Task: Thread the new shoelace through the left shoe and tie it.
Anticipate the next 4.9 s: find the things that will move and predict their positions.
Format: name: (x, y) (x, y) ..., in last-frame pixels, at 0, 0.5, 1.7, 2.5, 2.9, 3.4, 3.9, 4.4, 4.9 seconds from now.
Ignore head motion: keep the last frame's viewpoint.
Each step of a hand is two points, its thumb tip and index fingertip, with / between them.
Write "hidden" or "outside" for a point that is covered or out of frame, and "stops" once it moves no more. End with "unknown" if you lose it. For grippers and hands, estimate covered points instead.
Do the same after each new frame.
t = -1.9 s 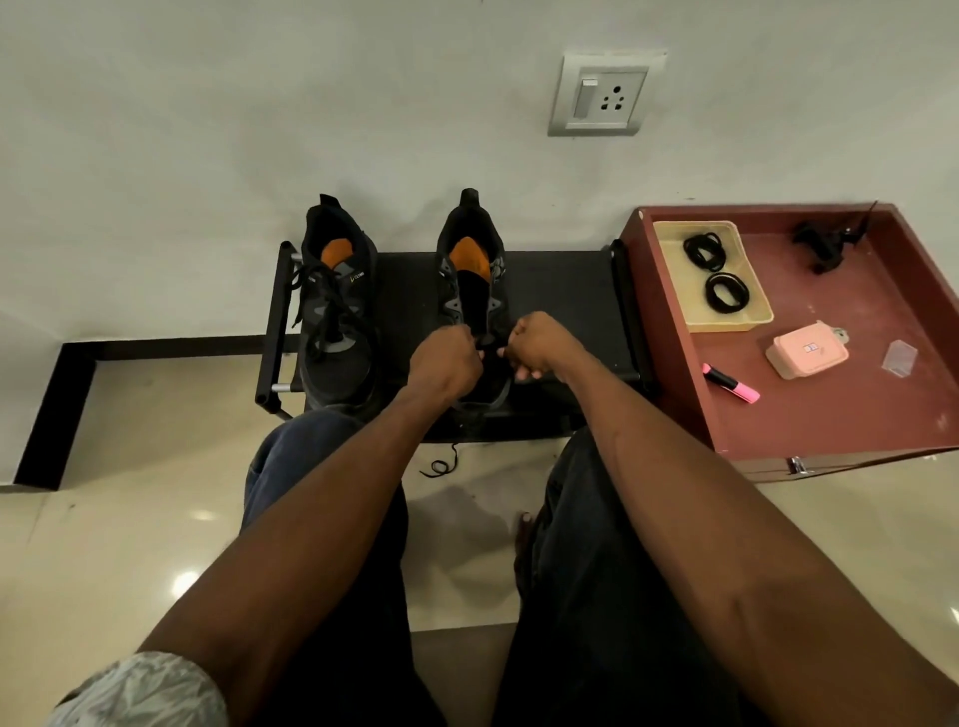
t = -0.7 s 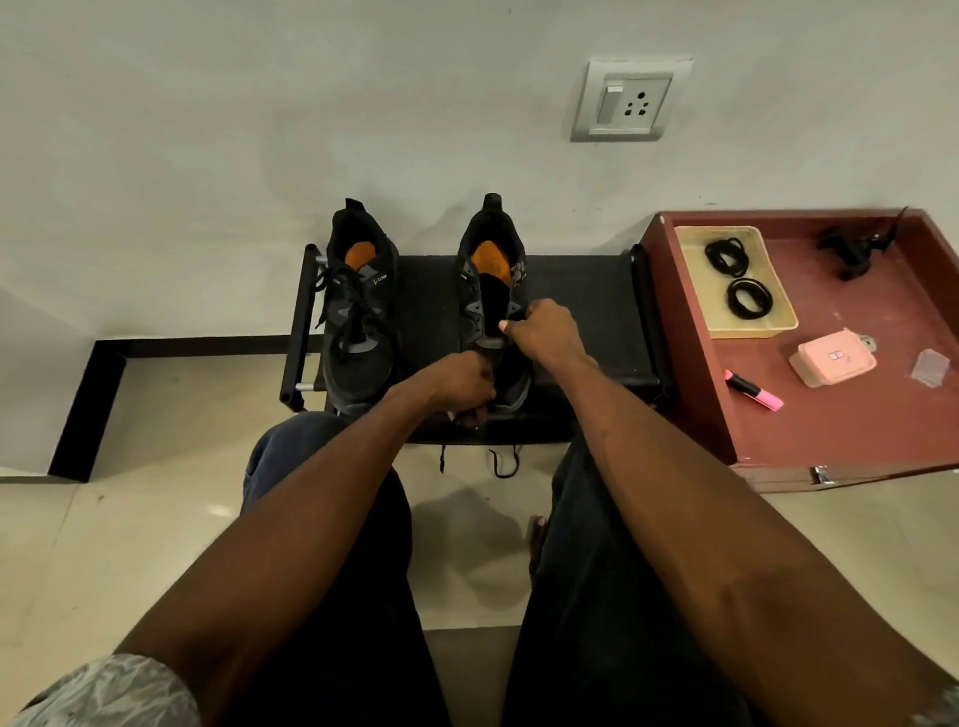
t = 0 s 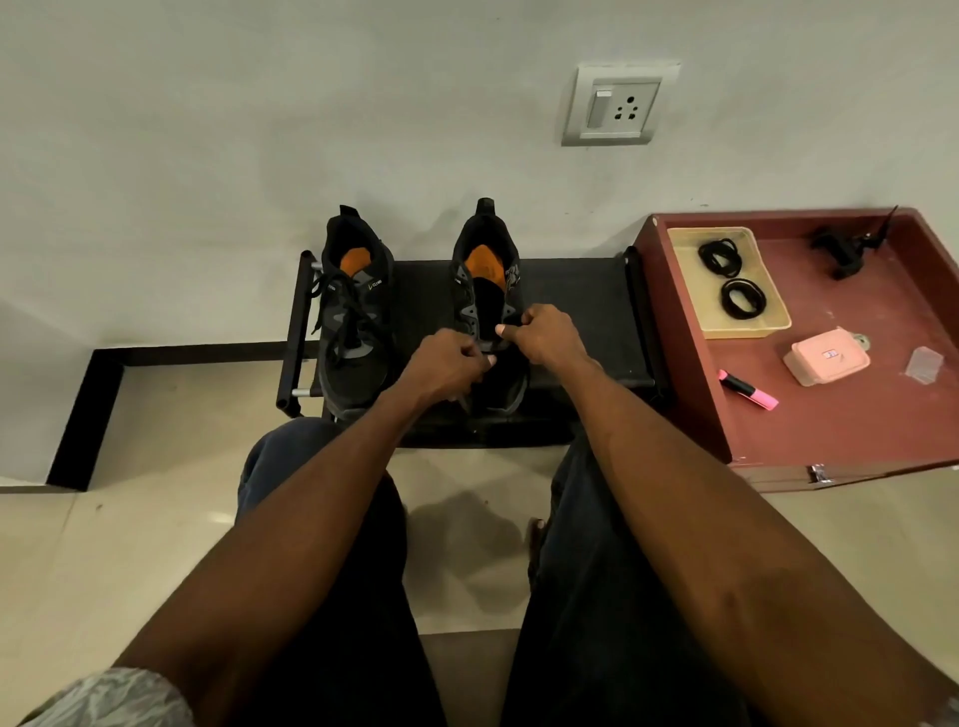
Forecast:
black shoelace: (489, 357) (490, 354) (495, 391) (465, 395) (468, 384) (476, 385) (487, 359) (499, 353) (507, 340)
left hand: (492, 358)/(480, 373) (489, 357)/(480, 365) (483, 388)/(473, 408) (437, 449)/(424, 474) (450, 419)/(446, 423) (466, 410)/(460, 417) (482, 376)/(479, 390) (428, 330)/(433, 343) (463, 332)/(464, 345)
right hand: (498, 326)/(525, 336) (498, 327)/(522, 335) (516, 402)/(527, 411) (556, 418)/(562, 437) (543, 412)/(543, 424) (531, 394)/(548, 398) (512, 355)/(480, 339) (566, 329)/(570, 335) (545, 320)/(532, 321)

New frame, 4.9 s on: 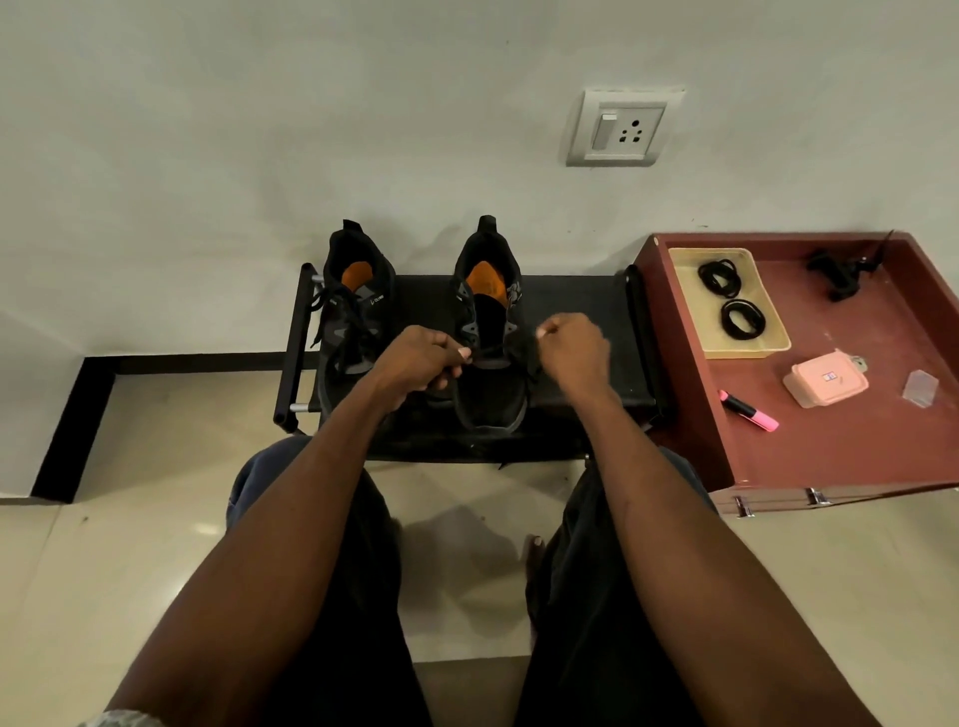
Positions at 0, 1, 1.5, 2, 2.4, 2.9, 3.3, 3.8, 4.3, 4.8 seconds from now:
black shoelace: (509, 357) (499, 357) (477, 356) (465, 353) (467, 353) (470, 355) (479, 353) (461, 328) (437, 501) (481, 367)
left hand: (465, 349)/(466, 362) (463, 352)/(463, 355) (471, 351)/(464, 340) (444, 354)/(458, 352) (450, 357)/(464, 351) (458, 361)/(468, 349) (472, 356)/(469, 346) (442, 324)/(447, 318) (474, 505)/(488, 509) (477, 362)/(471, 370)
right hand: (548, 338)/(534, 338) (524, 345)/(513, 324) (477, 359)/(477, 360) (506, 349)/(500, 358) (494, 353)/(483, 359) (486, 353)/(482, 357) (483, 356)/(474, 357) (523, 338)/(495, 316) (540, 344)/(502, 319) (541, 351)/(501, 322)

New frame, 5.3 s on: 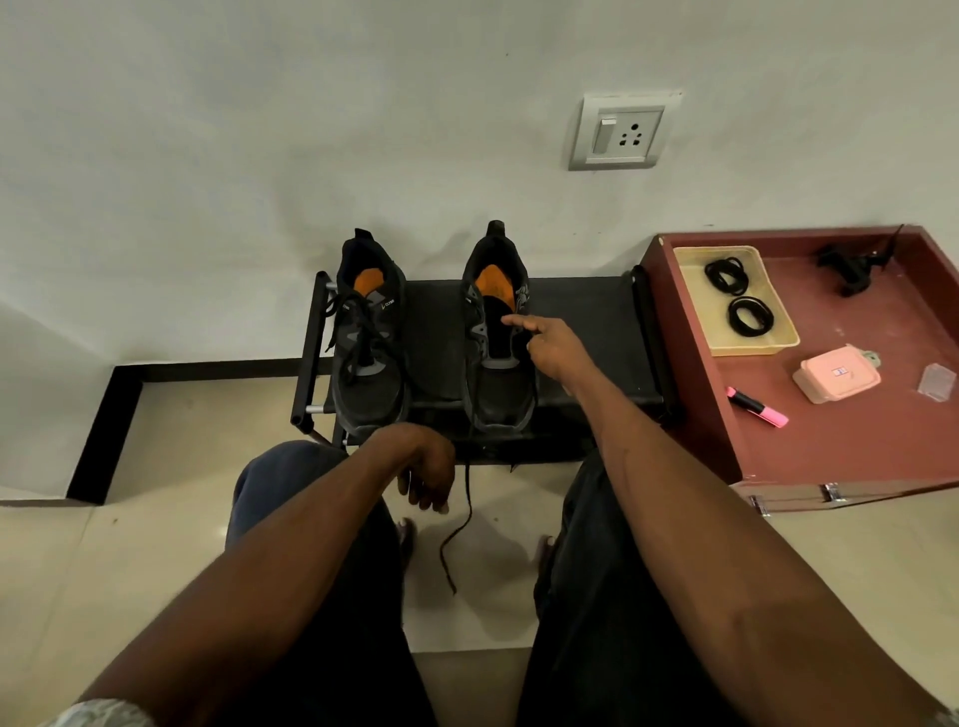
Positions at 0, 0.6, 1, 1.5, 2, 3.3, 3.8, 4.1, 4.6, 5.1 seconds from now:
black shoelace: (468, 480) (499, 377) (499, 377) (498, 375) (500, 374) (488, 368) (486, 357) (482, 362) (482, 349) (473, 343)
left hand: (444, 503)/(435, 509) (479, 380)/(471, 389) (475, 378)/(468, 388) (478, 385)/(468, 391) (501, 408)/(471, 383) (475, 364)/(480, 365) (473, 353)/(470, 357) (474, 354)/(477, 359) (474, 342)/(480, 349) (459, 345)/(467, 339)
right hand: (543, 349)/(506, 321) (516, 370)/(530, 376) (525, 366)/(532, 372) (524, 365)/(531, 373) (521, 368)/(519, 379) (495, 364)/(487, 372) (493, 353)/(484, 341) (484, 361)/(480, 362) (483, 351)/(482, 351) (504, 346)/(497, 350)

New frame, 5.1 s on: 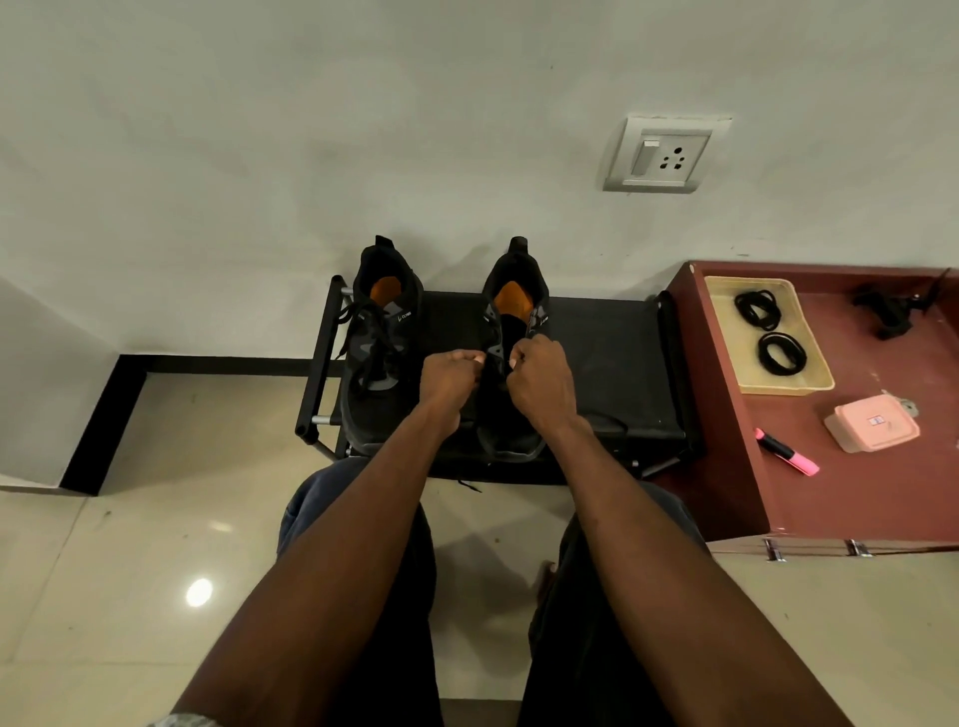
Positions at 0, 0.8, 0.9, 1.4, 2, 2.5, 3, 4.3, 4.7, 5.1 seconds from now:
black shoelace: (491, 363) (500, 366) (502, 363) (486, 363) (462, 194) (491, 360) (471, 342) (473, 236) (495, 371) (508, 394)
left hand: (477, 365)/(486, 358) (495, 369)/(492, 360) (496, 366)/(494, 361) (472, 366)/(484, 364) (367, 54)/(400, 24) (492, 387)/(487, 332) (458, 325)/(468, 324) (447, 137)/(437, 109) (351, 229)/(298, 152) (492, 410)/(484, 421)
right hand: (524, 369)/(517, 373) (510, 364)/(501, 368) (514, 363)/(501, 367) (516, 404)/(521, 393) (519, 407)/(521, 385) (525, 406)/(526, 400) (524, 408)/(527, 399) (519, 408)/(528, 348) (523, 410)/(528, 347) (516, 386)/(518, 397)

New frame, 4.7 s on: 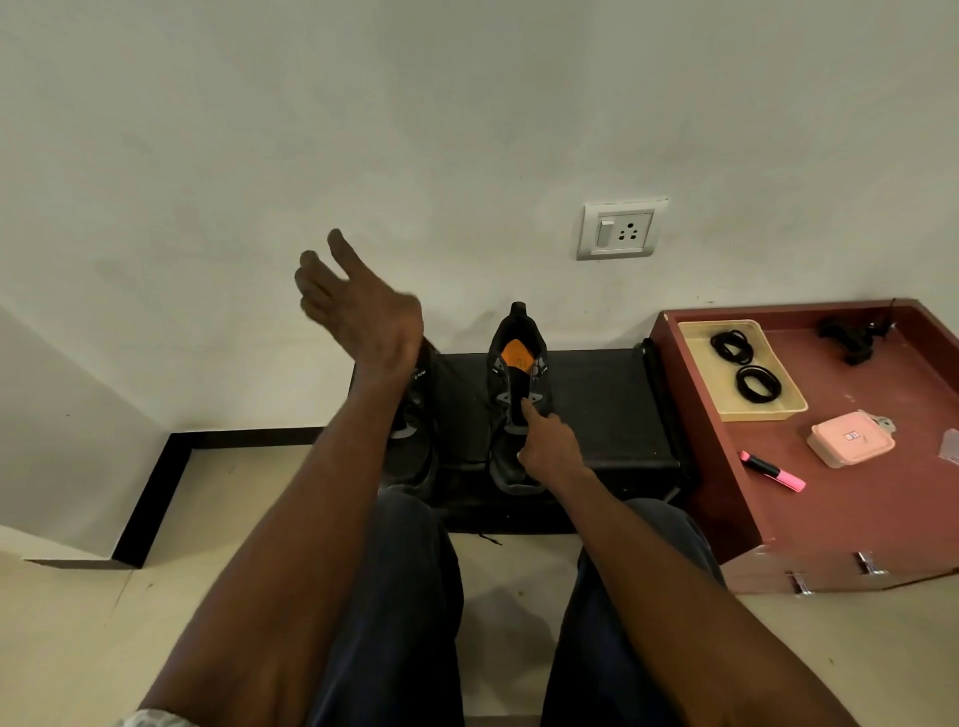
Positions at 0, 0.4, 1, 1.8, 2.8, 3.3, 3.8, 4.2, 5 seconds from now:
black shoelace: (501, 417) (514, 437) (517, 415) (518, 399) (519, 415) (523, 411) (549, 412) (537, 419) (539, 419)
left hand: (375, 305)/(336, 254) (500, 450)/(493, 460) (505, 416)/(511, 380) (486, 400)/(493, 406) (509, 414)/(514, 413) (520, 408)/(526, 403) (515, 398)/(517, 396) (521, 403)/(525, 405) (531, 408)/(515, 397)
right hand: (527, 449)/(528, 394) (519, 427)/(522, 437) (515, 385)/(522, 412) (540, 397)/(541, 409) (528, 407)/(529, 410) (527, 406)/(527, 409) (555, 408)/(553, 408) (539, 420)/(546, 425) (540, 419)/(548, 425)

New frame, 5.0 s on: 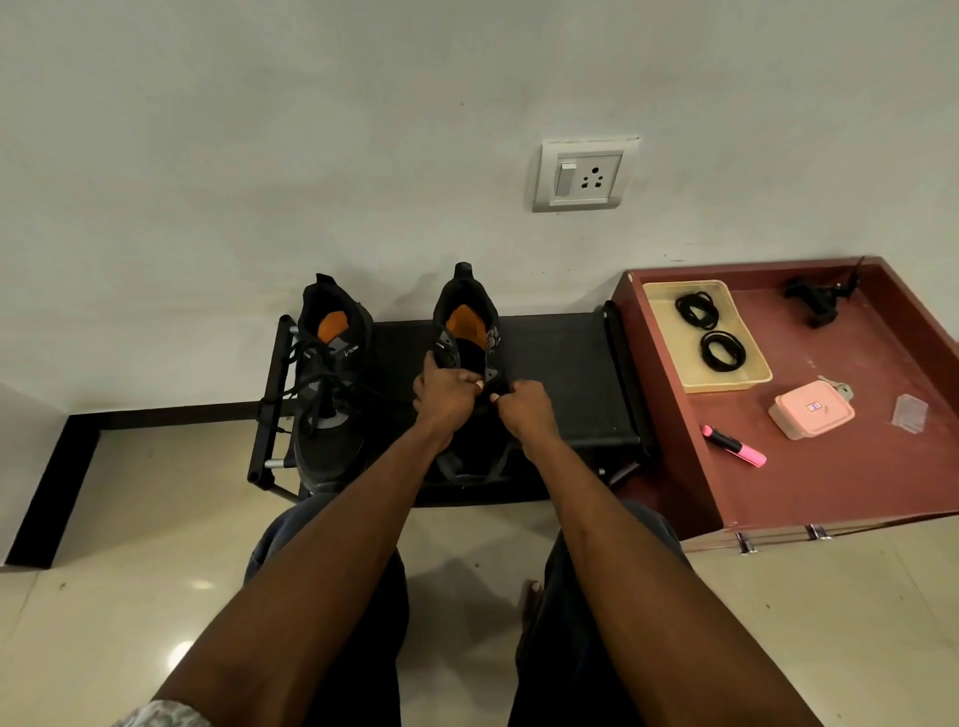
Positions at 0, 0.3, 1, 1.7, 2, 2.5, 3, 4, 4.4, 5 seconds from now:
black shoelace: (491, 396) (487, 398) (496, 344) (495, 381) (508, 381) (520, 308) (513, 299) (471, 398) stops
left hand: (482, 386)/(465, 371) (483, 406)/(488, 388) (480, 420)/(456, 356) (480, 421)/(456, 354) (479, 425)/(457, 357) (478, 424)/(455, 356) (479, 424)/(456, 358) (447, 390)/(445, 406) (433, 384)/(438, 405) (413, 382)/(419, 402)
right hand: (492, 397)/(501, 404) (493, 395)/(498, 405) (515, 333)/(514, 328) (499, 381)/(505, 332) (519, 389)/(512, 401) (563, 233)/(569, 204) (556, 228)/(560, 190) (495, 392)/(498, 397) (503, 390)/(507, 404) (529, 386)/(523, 400)

